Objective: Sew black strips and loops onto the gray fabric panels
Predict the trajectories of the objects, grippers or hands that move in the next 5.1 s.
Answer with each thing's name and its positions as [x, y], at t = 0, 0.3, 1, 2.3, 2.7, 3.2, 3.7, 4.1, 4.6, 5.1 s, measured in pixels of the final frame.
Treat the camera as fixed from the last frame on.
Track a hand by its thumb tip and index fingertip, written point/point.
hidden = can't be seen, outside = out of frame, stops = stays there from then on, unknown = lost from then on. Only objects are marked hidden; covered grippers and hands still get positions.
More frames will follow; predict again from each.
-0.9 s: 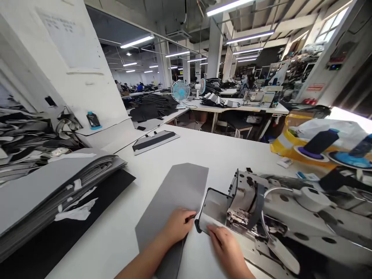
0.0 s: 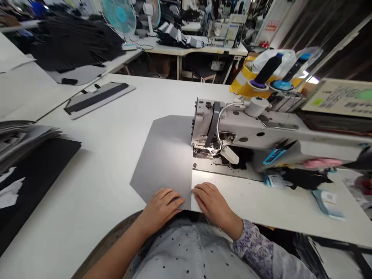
gray fabric panel: [166, 161] [167, 158] [167, 157] [175, 126] [174, 125] [174, 125] [138, 178] [140, 175] [141, 176] [151, 180]
left hand: [179, 210]/[184, 201] [180, 208]/[182, 204] [180, 202]/[186, 201] [188, 152]/[190, 154] [188, 151]/[190, 152] [170, 143]/[169, 144] [190, 167]/[195, 160] [192, 161]/[197, 155] [193, 159]/[198, 153] [94, 157]/[82, 148]
right hand: [197, 197]/[190, 191] [191, 211]/[190, 208] [193, 201]/[193, 205] [196, 158]/[195, 153] [197, 158]/[197, 153] [199, 156]/[198, 154] [195, 163]/[198, 167] [196, 160]/[196, 165] [196, 159]/[197, 162] [194, 164]/[201, 170]

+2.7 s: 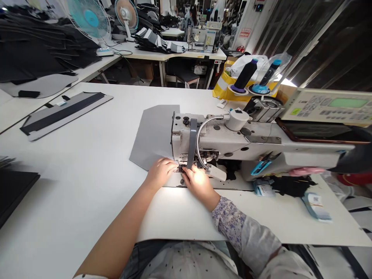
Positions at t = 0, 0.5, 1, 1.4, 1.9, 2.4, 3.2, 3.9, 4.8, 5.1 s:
gray fabric panel: [156, 139] [155, 140] [113, 213] [116, 208] [117, 209] [133, 210] [118, 222] [125, 223] [138, 208] [119, 209]
wide black fabric strip: hidden hidden hidden hidden hidden hidden [113, 204] [124, 194] [144, 184] [121, 185]
left hand: [174, 167]/[177, 168] [152, 162]/[153, 162] [177, 188]/[182, 178] [179, 179]/[184, 171] [180, 177]/[185, 169] [54, 193]/[36, 184] [138, 208]/[159, 194] [153, 190]/[153, 176] [85, 187]/[80, 181] [167, 184]/[170, 171]
right hand: [184, 174]/[184, 168] [186, 173]/[185, 170] [183, 180]/[186, 185] [183, 178]/[184, 182] [184, 176]/[185, 178] [181, 183]/[189, 188] [185, 177]/[188, 184] [164, 216]/[169, 217] [149, 243]/[141, 238] [161, 221]/[156, 216]

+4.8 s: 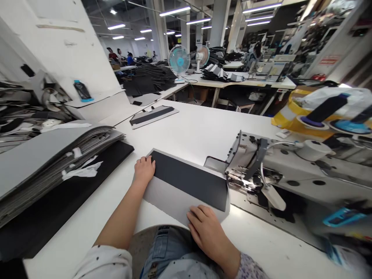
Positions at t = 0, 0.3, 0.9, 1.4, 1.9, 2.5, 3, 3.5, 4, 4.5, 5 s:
gray fabric panel: [185, 194] [173, 187] [178, 179] [183, 167] [185, 161] [172, 192] [172, 193] [176, 188] [180, 173] [179, 175] [191, 218]
wide black fabric strip: [189, 179] [178, 170] [183, 165] [186, 155] [187, 150] [171, 179] [171, 181] [175, 173] [180, 161] [178, 164] [180, 198]
left hand: [156, 162]/[153, 158] [212, 186]/[216, 176] [217, 182]/[227, 179] [218, 177]/[225, 179] [219, 173]/[223, 174] [219, 185]/[217, 183] [221, 185]/[225, 181] [217, 186]/[228, 186] [217, 172]/[224, 178] [218, 170]/[219, 171] [217, 188]/[223, 185]
right hand: [191, 224]/[186, 216] [205, 211]/[201, 206] [231, 187]/[226, 185] [231, 186]/[227, 184] [231, 183]/[228, 178] [229, 182]/[231, 184] [227, 190]/[224, 184] [239, 194]/[239, 194] [254, 196]/[254, 193] [258, 194]/[254, 191] [265, 199]/[259, 190]

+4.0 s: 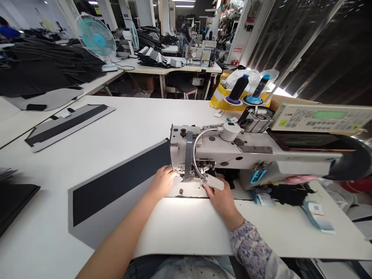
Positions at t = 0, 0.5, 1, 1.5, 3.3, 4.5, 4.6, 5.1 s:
gray fabric panel: [125, 198] [123, 201] [150, 251] [152, 226] [155, 207] [161, 200] [162, 199] [160, 203]
wide black fabric strip: [122, 182] [119, 188] [129, 235] [134, 214] [138, 193] [147, 193] [147, 192] [145, 199]
small white and blue label: hidden hidden hidden hidden hidden [270, 203] [268, 202] [204, 191]
left hand: [170, 175]/[179, 178] [171, 173]/[173, 172] [172, 195]/[178, 187] [175, 181]/[177, 177] [175, 173]/[175, 174] [196, 200]/[197, 191] [194, 199]/[196, 190] [202, 191]/[205, 192]
right hand: [206, 184]/[206, 181] [208, 182]/[206, 179] [214, 184]/[209, 177] [213, 184]/[210, 175] [192, 176]/[186, 172] [264, 197]/[263, 193] [264, 198]/[261, 195] [204, 198]/[201, 197]

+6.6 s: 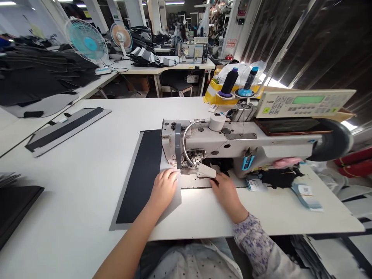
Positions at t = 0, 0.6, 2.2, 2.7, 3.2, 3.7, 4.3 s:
gray fabric panel: [152, 180] [152, 177] [154, 154] [150, 166] [134, 186] [134, 181] [135, 180]
wide black fabric strip: [141, 177] [140, 176] [145, 152] [136, 167] [127, 192] [128, 186] [130, 183]
small black fabric loop: hidden hidden hidden [163, 142] [145, 150] [148, 149] [149, 148]
small black fabric loop: [214, 181] [181, 170] hidden hidden [161, 158] [163, 157] [164, 157]
small white and blue label: hidden hidden hidden [163, 149] [151, 159] [153, 157] [154, 156]
left hand: [176, 179]/[179, 173] [175, 183]/[178, 175] [169, 165]/[172, 166] [167, 177]/[171, 175] [174, 180]/[180, 177] [178, 198]/[182, 186] [176, 198]/[183, 190]
right hand: [210, 179]/[208, 178] [183, 172]/[182, 169] [180, 178]/[178, 173] [182, 180]/[181, 175] [182, 191]/[184, 197] [183, 193]/[187, 198] [182, 195]/[183, 196]

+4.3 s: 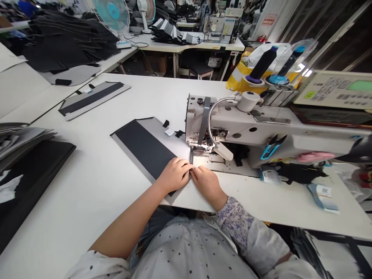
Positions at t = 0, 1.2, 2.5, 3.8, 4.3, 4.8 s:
gray fabric panel: [152, 150] [151, 134] [133, 164] [139, 131] [154, 146] [179, 172]
wide black fabric strip: [148, 151] [146, 133] [131, 167] [136, 141] [154, 153] [185, 174]
small black fabric loop: [166, 123] [163, 111] [134, 133] [140, 114] hidden hidden
small black fabric loop: [179, 134] [175, 118] [154, 131] [157, 113] hidden hidden
small white and blue label: [170, 132] [167, 118] [144, 136] [147, 117] hidden hidden
left hand: [187, 172]/[194, 168] [182, 147]/[185, 146] [186, 156]/[192, 153] [173, 130]/[171, 128] unknown
right hand: [192, 172]/[192, 173] [193, 154]/[192, 152] [190, 159]/[190, 158] [264, 185]/[266, 176] unknown

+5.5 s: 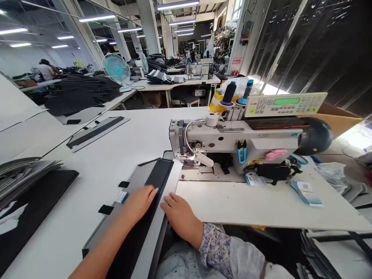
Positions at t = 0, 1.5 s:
gray fabric panel: [128, 213] [133, 221]
wide black fabric strip: [145, 209] [150, 191]
small black fabric loop: [106, 209] [109, 222]
small black fabric loop: [124, 184] [126, 192]
small white and blue label: [121, 198] [124, 206]
long light gray fabric strip: [160, 217] [169, 217]
left hand: [158, 191]/[158, 195] [179, 162]/[179, 162]
right hand: [167, 211]/[162, 206] [173, 225]/[173, 225]

